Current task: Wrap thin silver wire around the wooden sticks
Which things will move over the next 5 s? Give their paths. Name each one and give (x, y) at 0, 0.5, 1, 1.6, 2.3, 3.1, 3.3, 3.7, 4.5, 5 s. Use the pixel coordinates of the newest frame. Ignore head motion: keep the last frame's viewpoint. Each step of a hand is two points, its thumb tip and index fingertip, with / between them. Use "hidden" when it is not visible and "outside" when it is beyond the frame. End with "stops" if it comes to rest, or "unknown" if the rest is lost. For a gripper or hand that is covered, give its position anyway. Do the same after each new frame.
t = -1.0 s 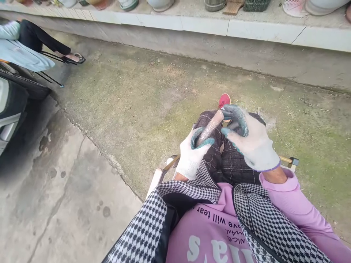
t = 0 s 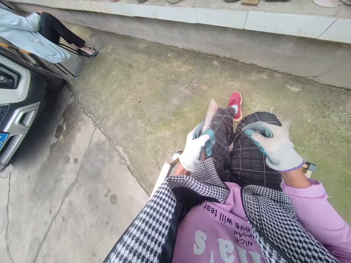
wooden stick wound with wire: (207, 128) (192, 127) (199, 136) (204, 134) (196, 138) (190, 138) (187, 138) (185, 141) (186, 141) (196, 143)
thin silver wire: (225, 130) (216, 137) (222, 131) (205, 124) (207, 133) (215, 130) (214, 132) (215, 135) (212, 140) (207, 141)
left hand: (215, 131)/(212, 126) (202, 123)/(190, 112) (201, 127)/(205, 115) (213, 128)/(208, 123) (207, 134)/(200, 124) (201, 137)/(199, 123) (187, 123)/(192, 118) (185, 116)/(190, 126) (178, 116)/(187, 127) (190, 120)/(199, 129)
right hand: (244, 132)/(243, 131) (239, 152)/(235, 154) (249, 135)/(244, 134) (260, 126)/(255, 106) (216, 134)/(209, 136) (237, 131)/(232, 135) (239, 134)/(234, 136) (236, 137)/(234, 139) (229, 145)/(229, 145) (216, 145)/(208, 136)

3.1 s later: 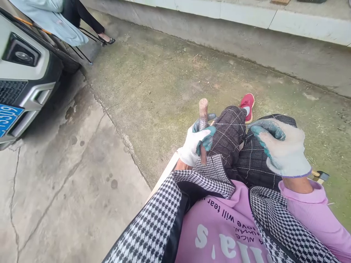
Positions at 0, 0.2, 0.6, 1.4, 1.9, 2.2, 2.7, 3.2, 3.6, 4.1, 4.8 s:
wooden stick wound with wire: (203, 130) (200, 130) (198, 133) (200, 132) (210, 135) (207, 135) (212, 137) (215, 140) (219, 142) (228, 131) (233, 111)
thin silver wire: (230, 125) (229, 127) (231, 130) (226, 135) (222, 135) (220, 132) (221, 137) (222, 137) (217, 137) (226, 129) (223, 111)
left hand: (217, 129)/(214, 117) (204, 114)/(207, 112) (202, 108)/(204, 118) (195, 106)/(202, 119) (209, 111)/(214, 122) (208, 112)/(213, 124) (213, 116)/(216, 126) (214, 114)/(217, 129) (208, 111)/(216, 123) (225, 109)/(225, 111) (234, 105)/(223, 106)
right hand: (254, 128)/(248, 132) (255, 132)/(250, 133) (252, 134)/(250, 136) (243, 143)/(242, 143) (230, 140)/(222, 130) (228, 140)/(224, 137) (226, 147)/(220, 145) (228, 141)/(227, 142) (223, 140)/(223, 140) unknown

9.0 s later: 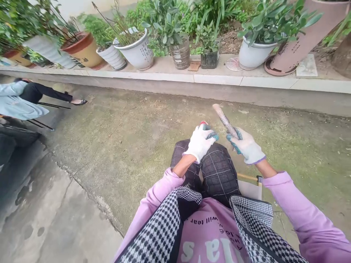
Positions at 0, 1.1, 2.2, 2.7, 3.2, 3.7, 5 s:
wooden stick wound with wire: (228, 126) (228, 135) (227, 139) (221, 140) (226, 166) (231, 134) (233, 142)
thin silver wire: (225, 126) (225, 140) (225, 142) (217, 143) (218, 161) (224, 143) (223, 145)
left hand: (214, 138)/(217, 139) (222, 153)/(219, 154) (217, 151)/(215, 153) (215, 161)/(217, 163) (209, 150)/(209, 151) (213, 163)/(213, 163) (218, 151)/(220, 155)
right hand: (225, 137)/(228, 136) (228, 150)/(228, 143) (228, 154)/(237, 158) (226, 148)/(220, 137) (239, 173)/(228, 164) (237, 146)/(231, 136) (238, 158)/(236, 143)

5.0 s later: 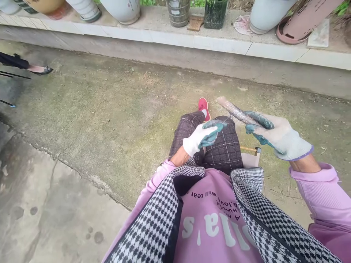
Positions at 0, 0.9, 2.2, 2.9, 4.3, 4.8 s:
wooden stick wound with wire: (240, 114) (245, 116) (232, 151) (232, 144) (232, 110) (231, 112)
thin silver wire: (229, 117) (234, 116) (224, 144) (224, 141) (226, 119) (224, 137)
left hand: (225, 122)/(225, 128) (199, 109)/(217, 123) (215, 135)/(213, 135) (215, 137)/(213, 140) (218, 135)/(221, 134) (219, 131)/(219, 133)
right hand: (245, 128)/(241, 115) (247, 134)/(248, 123) (244, 152)/(234, 148) (243, 148)/(234, 144) (234, 122)/(232, 111) unknown

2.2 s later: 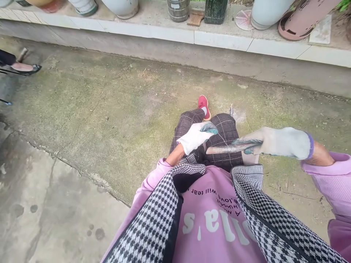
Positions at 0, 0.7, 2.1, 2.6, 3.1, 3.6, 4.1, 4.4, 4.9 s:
wooden stick wound with wire: (231, 148) (231, 141) (232, 108) (231, 110) (230, 112) (226, 134) (228, 109) (223, 115) (221, 126)
thin silver wire: (224, 141) (224, 138) (226, 116) (224, 135) (225, 117) (220, 131) (227, 116) (218, 116) (216, 124)
left hand: (215, 133)/(213, 133) (215, 135)/(213, 137) (218, 132)/(221, 132) (219, 129)/(219, 130) (216, 131)/(219, 132) (211, 128)/(214, 127) (221, 128)/(224, 128) (208, 122)/(210, 124) (212, 125)/(212, 126)
right hand: (244, 149)/(234, 145) (243, 145)/(234, 142) (234, 119)/(232, 108) unknown

